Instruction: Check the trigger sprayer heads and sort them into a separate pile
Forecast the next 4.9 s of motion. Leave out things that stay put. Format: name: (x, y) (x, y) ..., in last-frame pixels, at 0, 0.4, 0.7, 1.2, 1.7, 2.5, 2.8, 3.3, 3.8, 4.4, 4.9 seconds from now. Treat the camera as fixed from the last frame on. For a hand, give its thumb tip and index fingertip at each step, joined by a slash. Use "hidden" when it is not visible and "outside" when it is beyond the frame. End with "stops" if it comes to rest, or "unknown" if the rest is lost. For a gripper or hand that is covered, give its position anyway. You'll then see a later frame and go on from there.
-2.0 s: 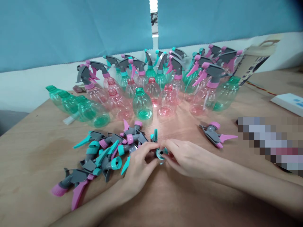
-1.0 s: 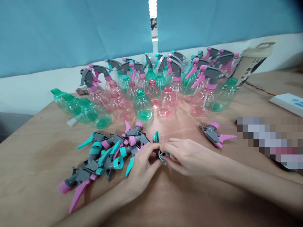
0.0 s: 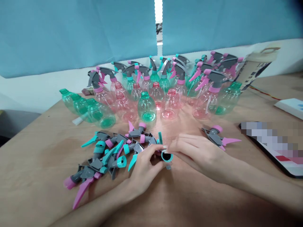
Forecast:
left hand: (167, 162)/(169, 153) (168, 163)/(169, 150) (168, 162)/(168, 151) (169, 163)/(169, 151) (170, 162)/(171, 153) (169, 161)/(170, 151) (168, 161)/(170, 153) (168, 159)/(169, 148) (171, 164)/(178, 149) (168, 162)/(174, 158) (170, 163)/(171, 154)
right hand: (175, 152)/(168, 156) (173, 155)/(171, 161) (175, 154)/(169, 152) (175, 155)/(171, 158) (175, 155)/(163, 153) (170, 154)/(168, 151) (174, 158)/(175, 157) (174, 156)/(167, 148) (178, 155)/(178, 150) (172, 157)/(178, 157) (175, 160)/(178, 154)

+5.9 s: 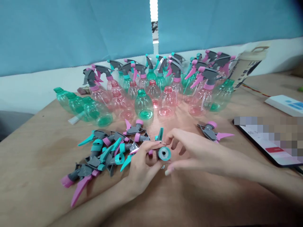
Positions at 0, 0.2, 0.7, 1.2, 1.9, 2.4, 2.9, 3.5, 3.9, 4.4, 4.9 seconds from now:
teal and grey trigger sprayer head: (163, 152) (165, 161) (204, 129) (204, 132) (208, 129) stops
pink and grey trigger sprayer head: (144, 139) (144, 139) (144, 139) (149, 142) (179, 167) (172, 166) (156, 154) (151, 149) (152, 149) (145, 146) (144, 145)
left hand: (165, 158)/(162, 145) (172, 175)/(163, 153) (136, 140)/(140, 134) (142, 142)/(144, 139) (185, 174)/(186, 162) (170, 165)/(174, 158) (154, 150)/(152, 146) (150, 148)/(150, 144) (150, 147)/(150, 144) (145, 141)/(141, 144) (145, 142)/(140, 144)
right hand: (167, 173)/(167, 150) (162, 176)/(164, 161) (206, 136)/(196, 132) (205, 139)/(196, 128) (177, 174)/(179, 163) (181, 167)/(174, 150) (169, 156)/(172, 168) (166, 158)/(162, 166) (165, 148)/(162, 158) (169, 170)/(150, 153) (161, 153)/(143, 138)

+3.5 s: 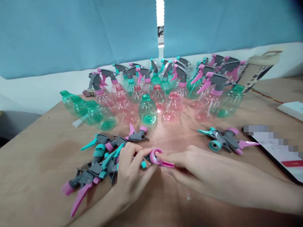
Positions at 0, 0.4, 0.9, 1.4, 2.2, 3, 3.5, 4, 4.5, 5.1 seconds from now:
pink and grey trigger sprayer head: (155, 158) (156, 158) (149, 155) (148, 154) (152, 155) (155, 157) (153, 154) (156, 159) (158, 161) (162, 164)
left hand: (154, 156)/(154, 152) (155, 155)/(154, 153) (149, 149)/(145, 152) (149, 150)/(144, 152) (151, 150)/(148, 152) (157, 154)/(150, 154) (156, 152)/(151, 153) (162, 157)/(152, 162) (162, 159)/(154, 162) (162, 163)/(160, 160)
right hand: (172, 170)/(168, 179) (172, 159)/(168, 170) (176, 184)/(154, 163) (167, 165)/(148, 147) (162, 174)/(157, 156) (155, 165)/(158, 158) (164, 156)/(164, 160) (160, 162)/(161, 164) (168, 157)/(166, 156) (176, 161)/(168, 160)

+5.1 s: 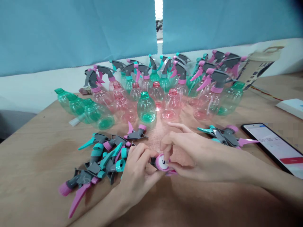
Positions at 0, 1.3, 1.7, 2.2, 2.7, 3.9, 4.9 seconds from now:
pink and grey trigger sprayer head: (161, 163) (161, 164) (161, 166) (161, 165) (168, 169) (243, 140) (222, 136)
pink and grey trigger sprayer head: (136, 133) (136, 133) (136, 133) (136, 133) (136, 133) (136, 133) (160, 151)
left hand: (162, 162)/(160, 159) (163, 164)/(162, 157) (164, 167)/(164, 166) (162, 165)/(165, 160) (167, 171)/(169, 167) (171, 172)/(168, 162) (164, 161)/(164, 155)
right hand: (175, 160)/(168, 159) (171, 160)/(163, 151) (171, 167)/(153, 155) (172, 167)/(156, 152) (178, 167)/(166, 167) (237, 148)/(233, 137) (178, 165)/(175, 166)

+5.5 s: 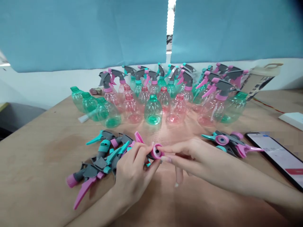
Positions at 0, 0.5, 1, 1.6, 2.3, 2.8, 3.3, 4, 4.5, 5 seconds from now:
pink and grey trigger sprayer head: (152, 151) (154, 149) (155, 151) (160, 157) (161, 156) (161, 157) (161, 157) (164, 161) stops
left hand: (158, 155)/(155, 151) (158, 152)/(157, 149) (158, 154)/(157, 151) (161, 160)/(162, 156) (166, 161)/(162, 157) (169, 164)/(163, 157) (169, 164)/(164, 156) (170, 168)/(166, 161) stops
right hand: (167, 159)/(159, 167) (165, 145)/(166, 165) (159, 155)/(159, 154) (165, 157)/(163, 158) (173, 149)/(173, 155) (172, 156)/(172, 157) (173, 160)/(169, 162) (181, 162)/(167, 153) (175, 162)/(162, 149) (175, 163)/(171, 157)

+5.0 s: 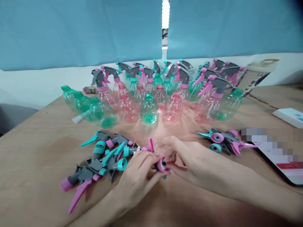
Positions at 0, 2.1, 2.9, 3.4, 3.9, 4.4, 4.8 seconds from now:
pink and grey trigger sprayer head: (160, 163) (161, 164) (186, 165) (225, 136) (227, 136) (226, 134) (226, 134)
teal and grey trigger sprayer head: hidden hidden (140, 162) (140, 162) (140, 162) (140, 162) (133, 162)
left hand: (165, 169)/(163, 161) (168, 174)/(165, 163) (183, 189)/(181, 168) (163, 165)/(163, 158) (160, 157)/(160, 152) (133, 168)/(131, 159) (127, 157)/(125, 150)
right hand: (171, 164)/(166, 158) (181, 166)/(173, 171) (196, 179)/(190, 170) (236, 140)/(226, 138) (232, 146)/(227, 137) (174, 167)/(168, 158) (135, 176)/(135, 151)

